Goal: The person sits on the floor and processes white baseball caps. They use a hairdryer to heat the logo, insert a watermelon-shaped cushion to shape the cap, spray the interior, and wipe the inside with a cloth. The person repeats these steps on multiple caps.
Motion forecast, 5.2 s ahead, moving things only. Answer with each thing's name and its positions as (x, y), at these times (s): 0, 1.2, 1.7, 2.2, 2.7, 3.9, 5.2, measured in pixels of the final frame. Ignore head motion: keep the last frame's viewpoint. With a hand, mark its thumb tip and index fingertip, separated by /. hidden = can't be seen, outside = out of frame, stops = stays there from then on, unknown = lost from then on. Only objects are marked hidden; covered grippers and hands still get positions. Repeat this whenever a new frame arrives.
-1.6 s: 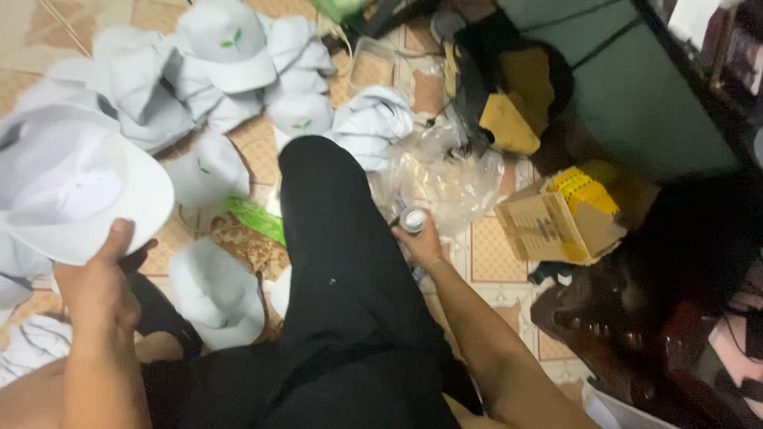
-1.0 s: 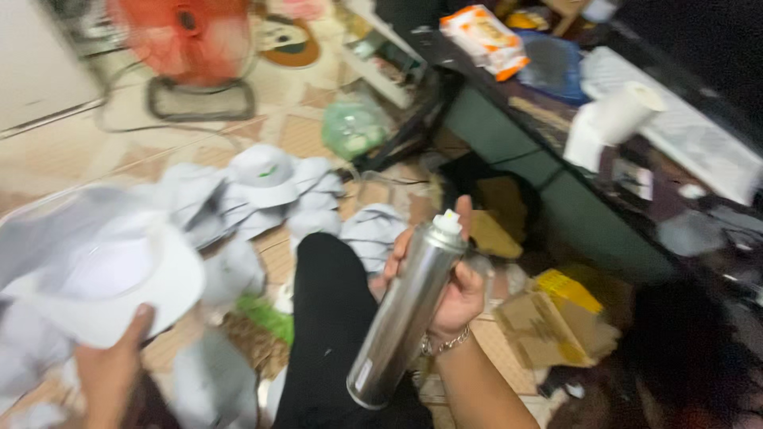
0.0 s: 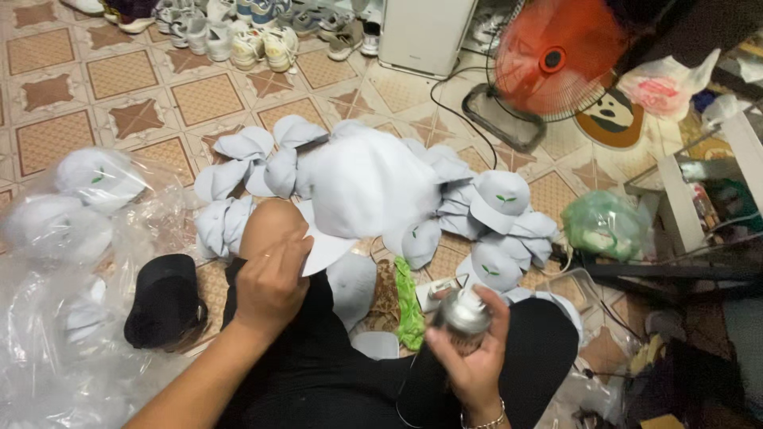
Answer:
white cap with leaf logo: (364, 194) (322, 214) (323, 215) (333, 217) (333, 223) (377, 192) (391, 197)
silver spray can: (451, 340) (452, 286) (411, 264) (401, 261) (426, 253) hidden hidden
green and brown patterned cloth: (397, 304) (397, 304) (397, 304) (397, 304) (397, 304) (397, 304) (365, 266)
left hand: (299, 253)/(309, 237) (326, 252)/(341, 223) (303, 255)/(330, 219) (354, 301)/(360, 279) (349, 310)/(354, 289) (354, 220)/(368, 196) (375, 220)/(389, 194)
right hand: (430, 335)/(472, 289) (425, 267)/(460, 240) (392, 268)/(415, 234) (386, 273)/(407, 232) (408, 271)/(432, 234) outside/(595, 422) (370, 275)/(387, 262)

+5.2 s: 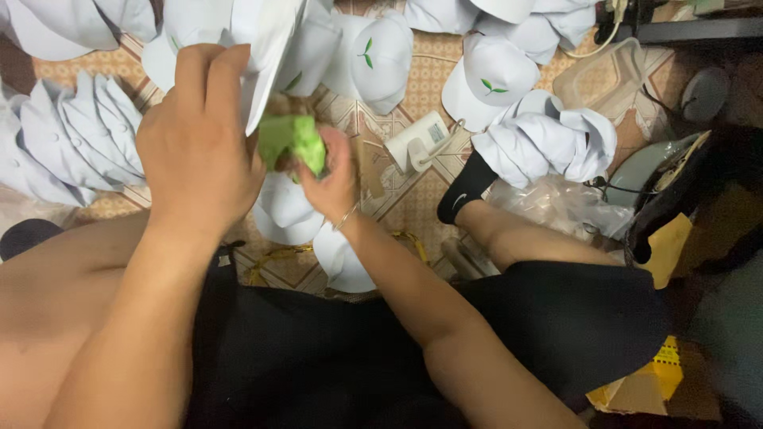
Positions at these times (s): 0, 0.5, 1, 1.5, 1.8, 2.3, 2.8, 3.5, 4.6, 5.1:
white cap with leaf logo: (256, 54) (261, 41) (256, 20) (380, 299) outside (365, 425) outside outside outside outside
green and brown patterned cloth: (290, 139) (276, 159) (253, 191) (206, 258) stops
brown cardboard strip: (371, 173) (352, 159) (350, 174) outside outside (373, 375) outside outside outside outside
left hand: (245, 131)/(242, 58) (256, 161)/(248, 90) (250, 151)/(269, 101) (339, 419)/outside outside outside outside outside outside outside
right hand: (301, 166)/(321, 138) (346, 178)/(382, 161) (361, 173)/(365, 177) outside outside/(446, 391) (374, 369)/(373, 328) outside outside outside outside/(425, 423)

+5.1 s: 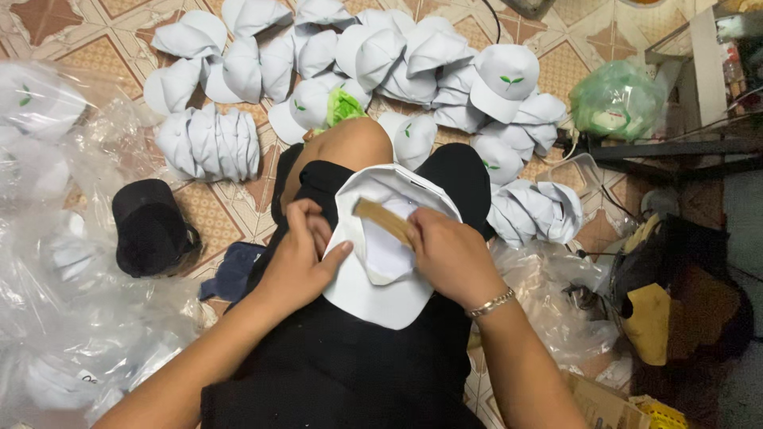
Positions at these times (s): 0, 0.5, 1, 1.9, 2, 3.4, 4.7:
brown cardboard strip: (385, 222) (377, 240) (368, 272) (374, 269) (373, 268) (387, 259) (390, 248)
left hand: (348, 240)/(317, 203) (340, 275)/(321, 257) (341, 282)/(317, 264) (373, 273)/(370, 262) (373, 267)/(369, 259) (363, 231)/(352, 195) (339, 229)/(368, 201)
right hand: (413, 226)/(418, 225) (384, 239)/(378, 225) (371, 274)/(371, 272) (378, 284)/(383, 266) (377, 282)/(381, 267) (415, 257)/(443, 235) (447, 244)/(443, 212)

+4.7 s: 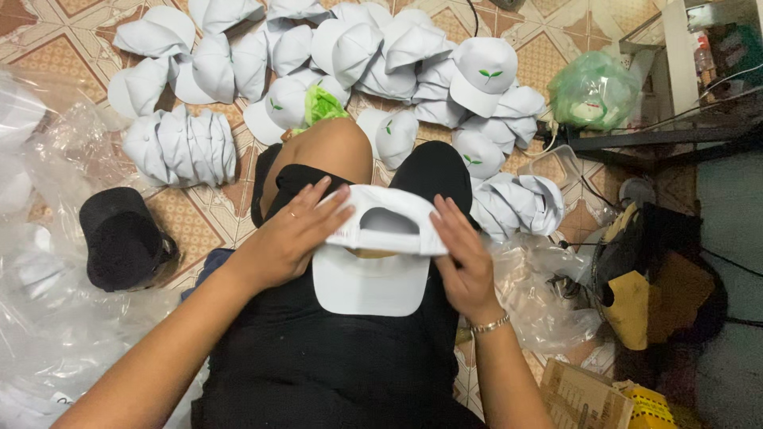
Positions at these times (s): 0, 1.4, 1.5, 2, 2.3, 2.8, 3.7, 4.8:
white cap with leaf logo: (376, 248) (376, 279) (356, 291) (365, 303) (372, 320) (370, 303) (398, 269) (74, 21)
left hand: (320, 235)/(348, 206) (325, 264)/(359, 251) (318, 248)/(346, 250) (297, 227)/(349, 227) (303, 301)/(341, 258) (291, 233)/(362, 240) (351, 266)/(380, 252) (59, 50)/(72, 37)
right hand: (433, 245)/(428, 214) (343, 344)/(342, 317) (407, 327)/(403, 316) (455, 268)/(411, 219) (459, 294)/(404, 276) (448, 265)/(391, 246) (458, 252)/(413, 231) unknown

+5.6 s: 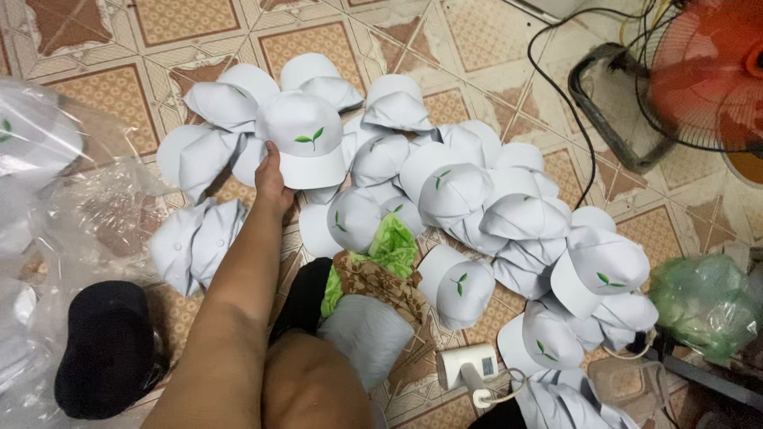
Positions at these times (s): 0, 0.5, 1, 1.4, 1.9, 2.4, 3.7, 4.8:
white cap with leaf logo: (300, 137) (338, 203) stops
green and brown patterned cloth: (379, 265) (379, 265) (379, 265) (379, 265) (379, 265) (379, 265) outside outside
white cap with leaf logo: outside outside outside (374, 419) (456, 394) (511, 305) outside outside
left hand: (269, 141)/(284, 145) (288, 184)/(289, 183) (473, 335)/(472, 322) (439, 272)/(436, 264) (463, 296)/(459, 283) (469, 333)/(484, 321) (473, 413)/(396, 290) outside

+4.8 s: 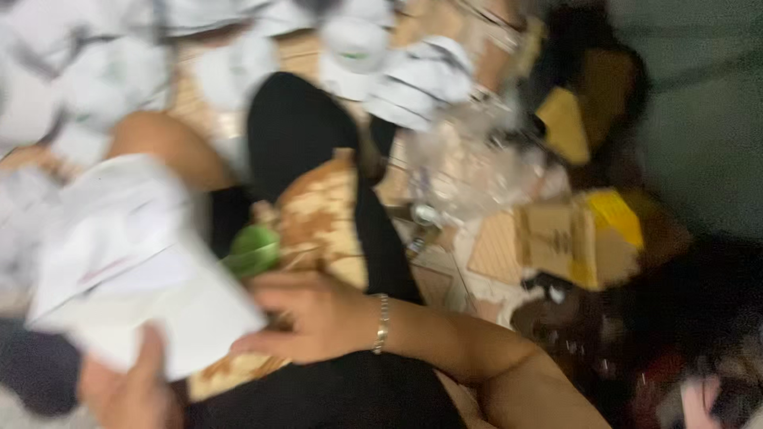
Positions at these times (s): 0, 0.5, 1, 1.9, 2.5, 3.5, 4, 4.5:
green and brown patterned cloth: (298, 244) (253, 284) (230, 283) (308, 165) (306, 160) (322, 184) (322, 184) hidden
white cap with leaf logo: (137, 268) (49, 301) outside outside outside (61, 83) outside (153, 336)
watermelon-shaped plush cushion: hidden hidden hidden (242, 257) (242, 257) (269, 270) (204, 104) (234, 246)
left hand: (185, 309)/(151, 297) (90, 286)/(68, 266) outside outside outside (59, 139)/(58, 132) (37, 242)/(27, 214) (155, 343)/(80, 366)
right hand: (251, 351)/(240, 318) (307, 328)/(298, 235) (261, 295)/(240, 232) (303, 175)/(299, 138) (294, 211)/(283, 192) (275, 271)/(255, 269) (247, 177)/(240, 178) (266, 302)/(258, 283)

